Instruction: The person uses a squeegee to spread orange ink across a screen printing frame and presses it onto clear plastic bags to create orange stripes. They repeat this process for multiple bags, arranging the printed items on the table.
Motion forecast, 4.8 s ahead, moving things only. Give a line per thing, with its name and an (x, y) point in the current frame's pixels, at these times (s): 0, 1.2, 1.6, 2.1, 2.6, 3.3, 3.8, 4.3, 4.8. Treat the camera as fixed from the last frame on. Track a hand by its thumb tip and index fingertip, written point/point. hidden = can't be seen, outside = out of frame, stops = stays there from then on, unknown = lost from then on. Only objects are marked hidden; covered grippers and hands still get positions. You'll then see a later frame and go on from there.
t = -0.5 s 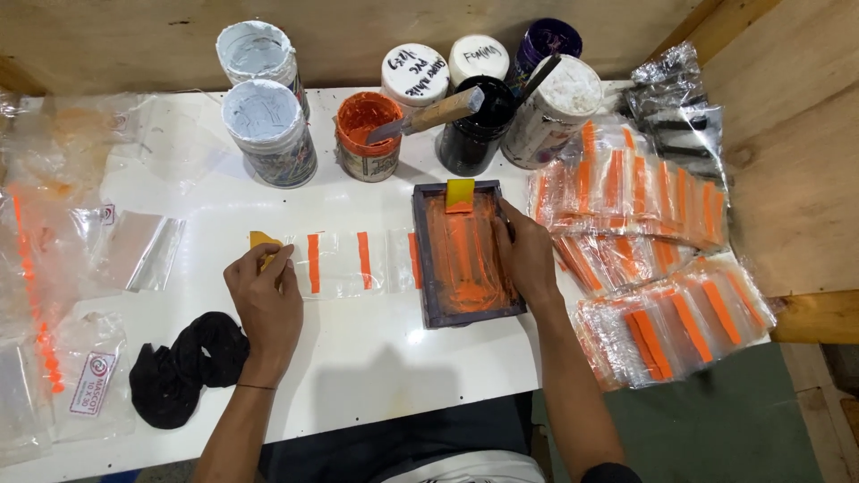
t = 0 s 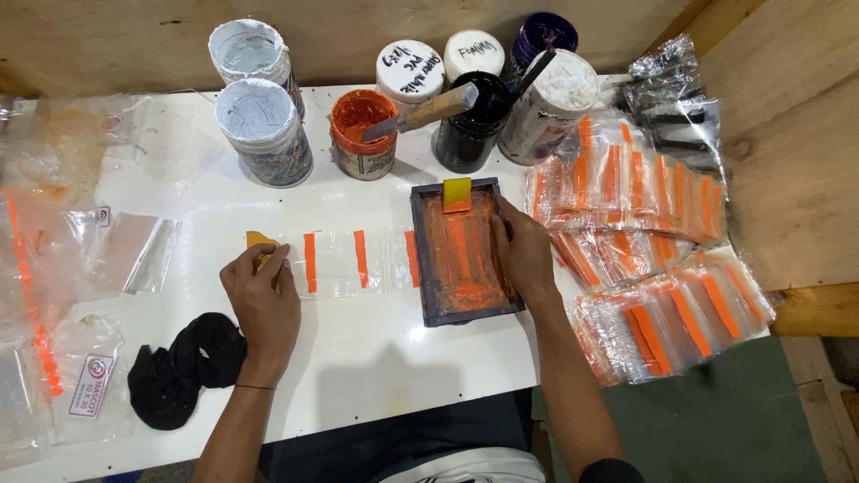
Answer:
small yellow squeegee: (458, 195) (458, 195) (453, 197) (452, 198) (455, 225) (465, 276) (479, 267) (457, 201) (460, 192)
left hand: (285, 265)/(287, 249) (282, 262)/(284, 249) (392, 316)/(406, 308) (447, 330)/(458, 326) (441, 326)/(453, 326) (442, 330)/(454, 327) (442, 329)/(456, 329) (444, 327)/(456, 327) (361, 257)/(370, 248)
right hand: (493, 216)/(498, 198) (493, 214)/(503, 195) (464, 194)/(460, 177) (460, 197)/(455, 185) (462, 225)/(457, 222) (478, 285)/(470, 278) (486, 272)/(475, 261) (466, 196)/(460, 184) (487, 205)/(493, 177)

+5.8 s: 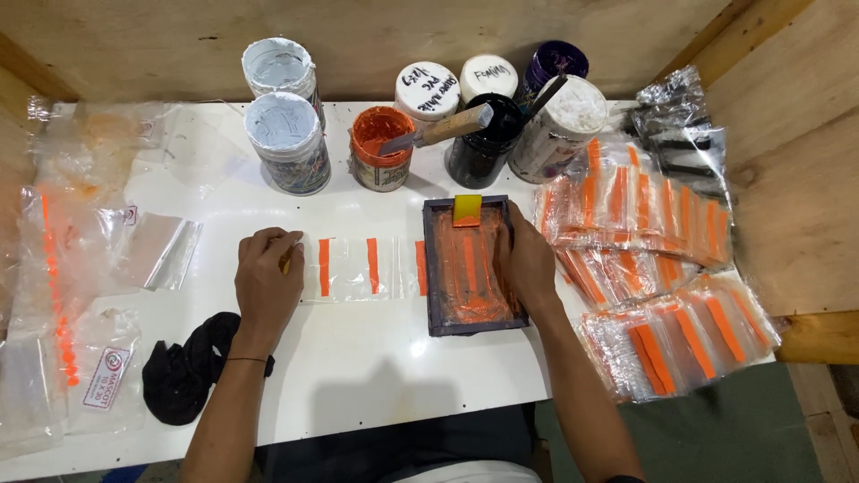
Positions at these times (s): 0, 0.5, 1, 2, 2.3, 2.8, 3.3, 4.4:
dark screen printing frame with orange ink: (475, 264) (476, 266) (479, 264) (481, 260) (482, 262) (424, 344) (423, 363) (423, 364)
right hand: (504, 228)/(508, 203) (505, 226)/(508, 203) (508, 224)/(512, 200) (511, 222)/(516, 198) (512, 223)/(515, 199) (404, 291)/(379, 273) (375, 329)/(361, 312) (479, 244)/(480, 237)

